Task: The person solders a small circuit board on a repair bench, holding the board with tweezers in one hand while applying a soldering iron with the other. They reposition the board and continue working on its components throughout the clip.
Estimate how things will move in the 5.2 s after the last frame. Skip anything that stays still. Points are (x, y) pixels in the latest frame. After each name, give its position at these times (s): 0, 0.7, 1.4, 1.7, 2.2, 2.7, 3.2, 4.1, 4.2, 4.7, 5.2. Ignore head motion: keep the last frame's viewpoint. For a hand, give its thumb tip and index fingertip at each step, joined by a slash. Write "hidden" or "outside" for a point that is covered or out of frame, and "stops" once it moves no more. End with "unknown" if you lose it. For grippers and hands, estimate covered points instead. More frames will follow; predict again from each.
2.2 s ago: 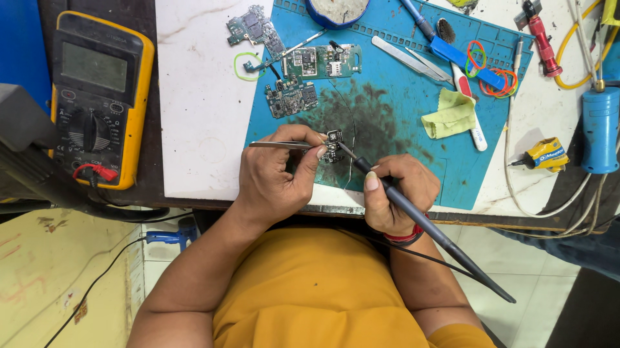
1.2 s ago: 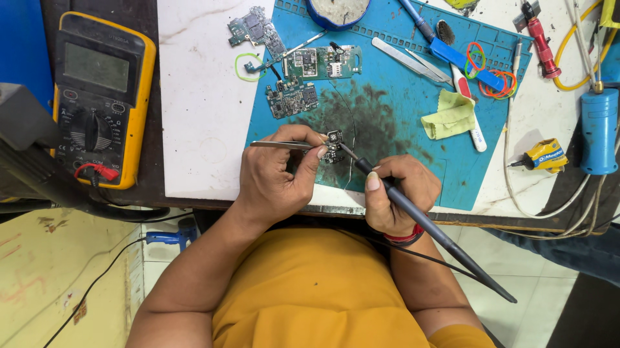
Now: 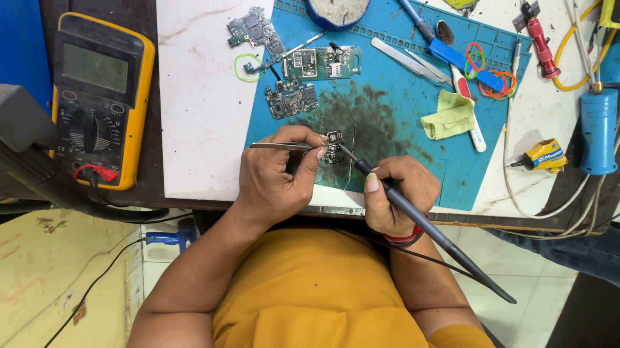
dark blue soldering iron: (423, 222) (356, 174) (429, 224) (426, 225) (424, 225) (422, 226) (404, 235) stops
metal tweezers: (288, 146) (260, 144) (282, 138) stops
small black circuit board: (323, 148) (320, 146) (320, 137) stops
left hand: (323, 149)/(315, 140) (299, 141)/(290, 136) (315, 141)/(307, 138) stops
right hand: (370, 173)/(379, 174) (331, 162)/(339, 133) (375, 176)/(381, 174) (367, 179)/(375, 180) (365, 178)/(374, 179) (365, 179)/(372, 179) (366, 187)/(372, 184) stops

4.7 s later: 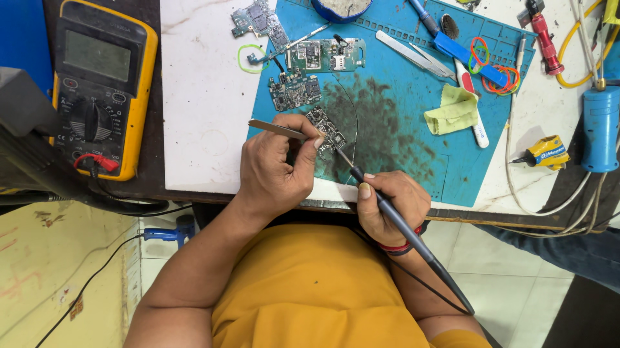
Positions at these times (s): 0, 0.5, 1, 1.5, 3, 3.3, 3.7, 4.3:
dark blue soldering iron: (404, 228) (405, 229) (403, 228) (403, 228) (406, 229) (401, 220) (348, 174) (382, 166)
metal tweezers: (285, 130) (285, 131) (285, 130) (285, 130) (285, 130) (285, 128) (241, 132) (269, 126)
small black circuit board: (325, 130) (324, 130) (325, 130) (324, 130) (324, 131) (324, 129) (316, 131) (317, 107)
left hand: (319, 137)/(310, 135) (321, 137)/(311, 135) (320, 136)/(311, 134) (321, 135)/(311, 133) (321, 136)/(311, 132) (319, 135)/(311, 132) (279, 129)/(262, 121) (303, 127)/(293, 119)
right hand: (365, 180)/(371, 178) (365, 179)/(372, 179) (364, 179)/(370, 178) (363, 180)/(371, 179) (366, 180)/(373, 179) (367, 176)/(372, 166) (330, 156)/(329, 134) (357, 143)/(388, 116)

